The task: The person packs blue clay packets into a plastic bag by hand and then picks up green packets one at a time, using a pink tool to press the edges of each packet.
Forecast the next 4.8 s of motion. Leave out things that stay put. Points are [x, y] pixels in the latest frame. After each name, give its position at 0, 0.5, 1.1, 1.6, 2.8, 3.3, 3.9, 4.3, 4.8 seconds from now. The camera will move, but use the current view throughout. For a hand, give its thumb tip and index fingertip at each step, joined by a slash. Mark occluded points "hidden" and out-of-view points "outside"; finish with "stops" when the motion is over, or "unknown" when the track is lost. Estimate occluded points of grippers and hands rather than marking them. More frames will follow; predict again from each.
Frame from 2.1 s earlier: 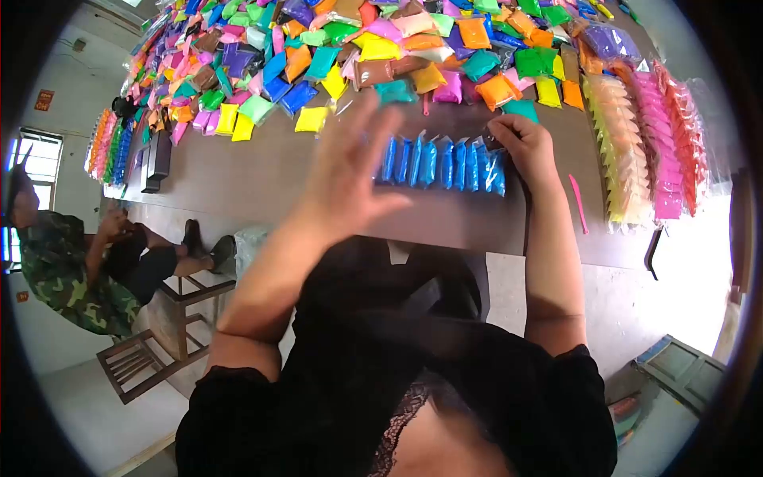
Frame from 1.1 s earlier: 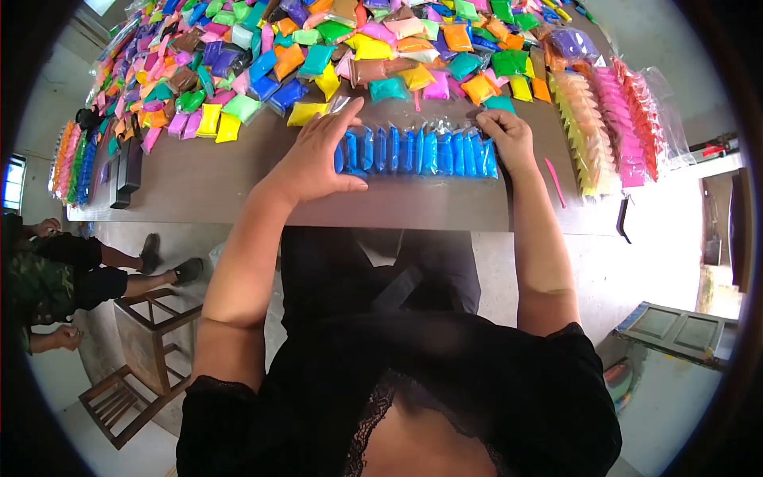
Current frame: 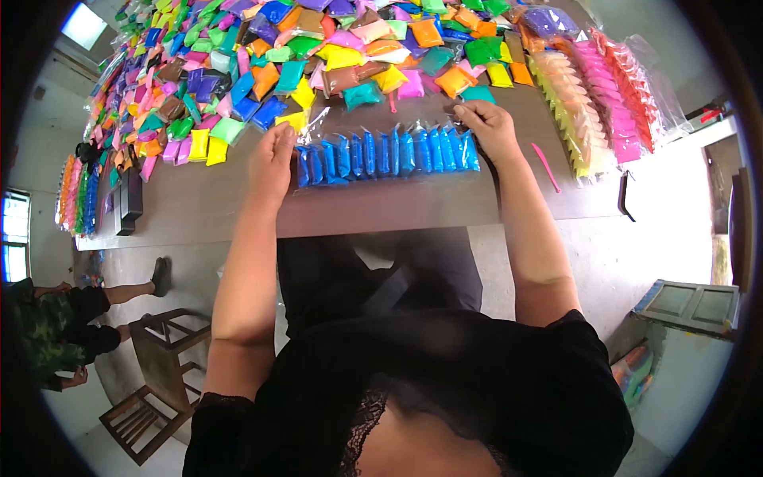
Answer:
clear plastic bag of blue clay packets: [384, 154] [386, 154] [392, 152] [396, 150] [404, 149] stops
blue clay packet: [457, 148] [457, 148] [457, 148] [457, 148] [457, 148] [457, 148] [447, 135] [428, 48] [426, 52]
left hand: [290, 129]/[289, 128] [314, 172]/[293, 146] [364, 156]/[324, 105] [395, 152]/[368, 95] [425, 154]/[415, 102] [446, 111]/[450, 104] [440, 112]/[442, 108] [435, 28]/[426, 27] [449, 134]/[452, 131]

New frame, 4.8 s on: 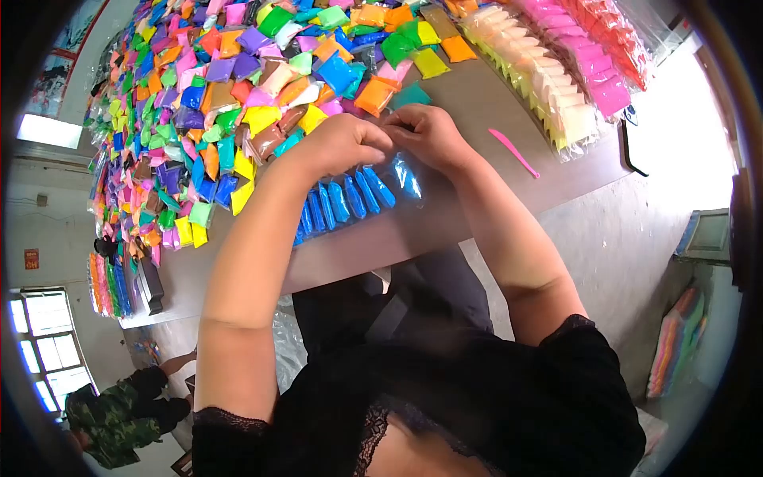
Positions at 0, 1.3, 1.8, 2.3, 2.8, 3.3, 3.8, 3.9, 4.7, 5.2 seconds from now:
clear plastic bag of blue clay packets: [337, 199] [325, 204] [323, 207] [319, 218] [330, 211] [343, 204] [327, 215] [328, 213] [330, 213] [336, 212]
left hand: [379, 162]/[386, 153] [225, 232]/[229, 219] [261, 229]/[266, 224] [252, 231]/[253, 221] [255, 207]/[257, 209] [278, 238]/[260, 216] [363, 234]/[362, 201] [361, 233]/[361, 202] [265, 240]/[271, 241] [271, 242]/[271, 246]
right hand: [385, 133]/[384, 130] [395, 135]/[403, 111] [400, 187]/[407, 159] [385, 179]/[406, 141] [387, 152]/[394, 140] [396, 151]/[397, 143] [403, 161]/[403, 148] [418, 176]/[424, 160] [411, 191]/[421, 165] [426, 192]/[433, 158]

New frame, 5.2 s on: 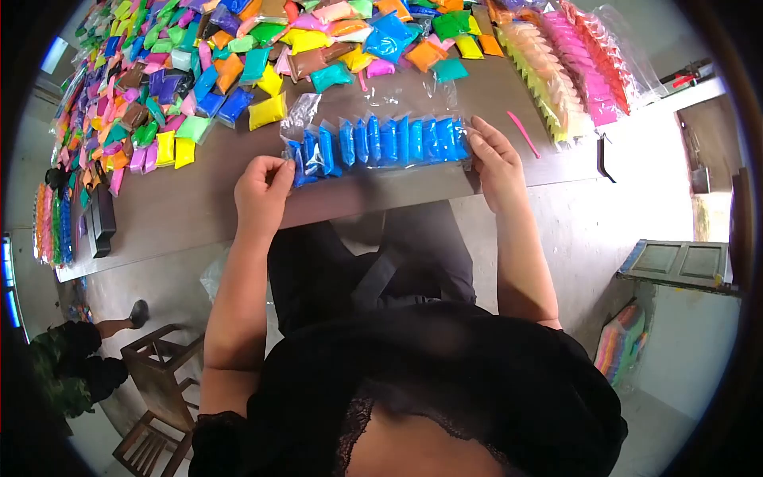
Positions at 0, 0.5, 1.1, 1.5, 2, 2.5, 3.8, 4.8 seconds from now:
clear plastic bag of blue clay packets: [378, 141] [372, 149] [369, 139] [363, 139] [363, 138] [370, 138] [367, 141] [363, 140]
left hand: [290, 163]/[286, 169] [290, 149]/[289, 139] [269, 123]/[276, 114] [272, 140]/[258, 106] [347, 294]/[319, 270] [369, 174]/[371, 107] [441, 166]/[443, 125] [443, 159]/[441, 121]
right hand: [469, 140]/[472, 117] [452, 134]/[456, 114] [442, 119]/[443, 118] [444, 117]/[446, 117] [445, 118]/[447, 119] [445, 120]/[447, 118] [635, 463]/outside [374, 92]/[370, 81]

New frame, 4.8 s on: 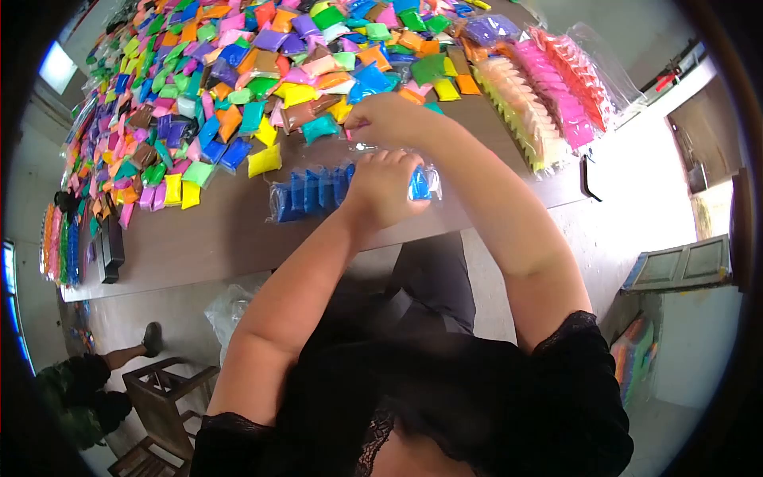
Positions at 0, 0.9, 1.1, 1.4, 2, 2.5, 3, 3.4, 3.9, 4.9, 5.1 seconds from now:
left hand: [421, 199]/[418, 164] [421, 206]/[414, 165] [397, 222]/[400, 185] [351, 223]/[348, 189] [350, 212]/[348, 186] [339, 200]/[334, 151] [343, 207]/[339, 170] [346, 207]/[346, 170] [356, 207]/[352, 168] [360, 211]/[349, 167] [362, 211]/[352, 165]
right hand: [355, 142]/[353, 132] [349, 164]/[350, 164] [347, 160]/[347, 161] [341, 159]/[339, 156] [345, 179]/[337, 173] [347, 194]/[340, 181] [434, 188]/[455, 165] [412, 195]/[430, 168] [415, 197]/[419, 175] [413, 178]/[387, 145] [410, 183]/[392, 161]

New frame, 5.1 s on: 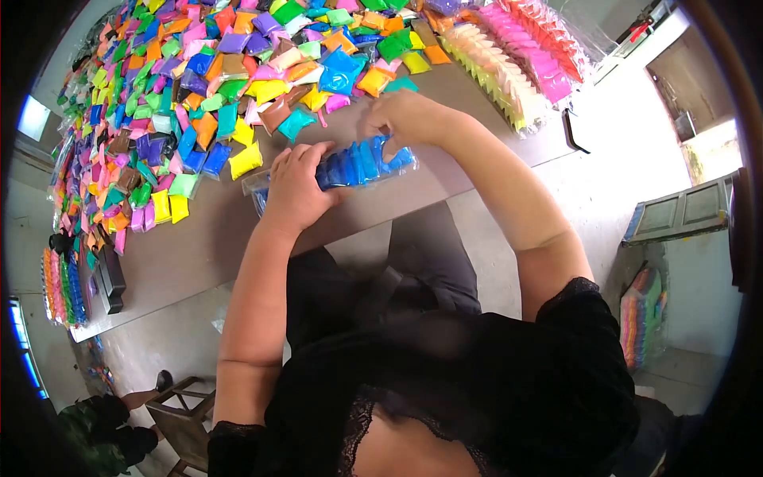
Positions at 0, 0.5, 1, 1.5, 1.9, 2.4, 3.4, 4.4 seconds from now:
left hand: [348, 192]/[331, 148] [349, 181]/[337, 142] [358, 186]/[362, 153] [359, 178]/[350, 137] [354, 183]/[362, 148] [355, 185]/[363, 147] [352, 179]/[373, 142] [341, 183]/[342, 149]
right hand: [392, 158]/[370, 139] [381, 149]/[378, 142] [379, 145]/[378, 139] [388, 153]/[380, 151] [404, 139]/[392, 122] [407, 130]/[400, 97] [420, 144]/[403, 136] [373, 178]/[356, 143]

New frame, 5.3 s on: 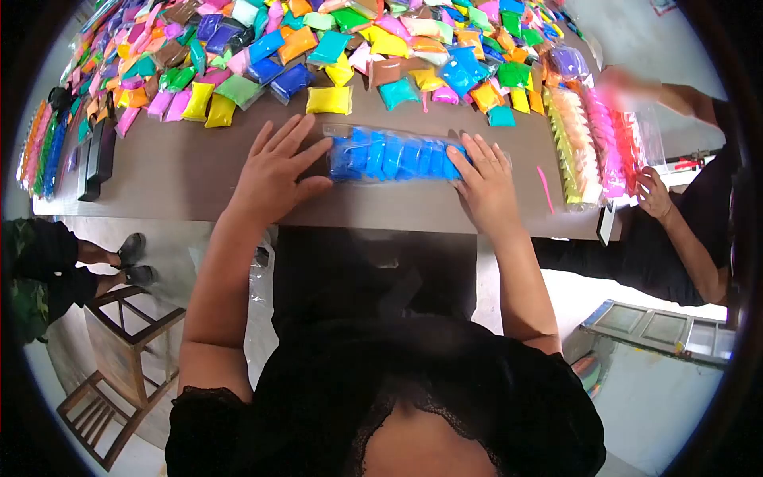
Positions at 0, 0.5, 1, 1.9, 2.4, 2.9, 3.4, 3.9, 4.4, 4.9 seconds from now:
clear plastic bag of blue clay packets: [408, 157] [406, 158] [411, 156] [415, 155] [413, 154] [404, 153] [408, 157] [429, 156] [435, 157] [427, 157]
left hand: [321, 182]/[325, 139] [333, 145]/[348, 129] [322, 142]/[341, 135] [365, 162]/[348, 142] [362, 178]/[339, 137] [373, 167]/[312, 113] [360, 167]/[309, 117] [388, 178]/[398, 128] unknown
right hand: [457, 183]/[450, 151] [457, 182]/[450, 151] [458, 182]/[451, 151] [459, 182]/[451, 152] [456, 182]/[452, 151] [431, 160]/[436, 132] [355, 144]/[350, 130] [410, 176]/[429, 136] [474, 188]/[502, 164] [436, 187]/[444, 148]

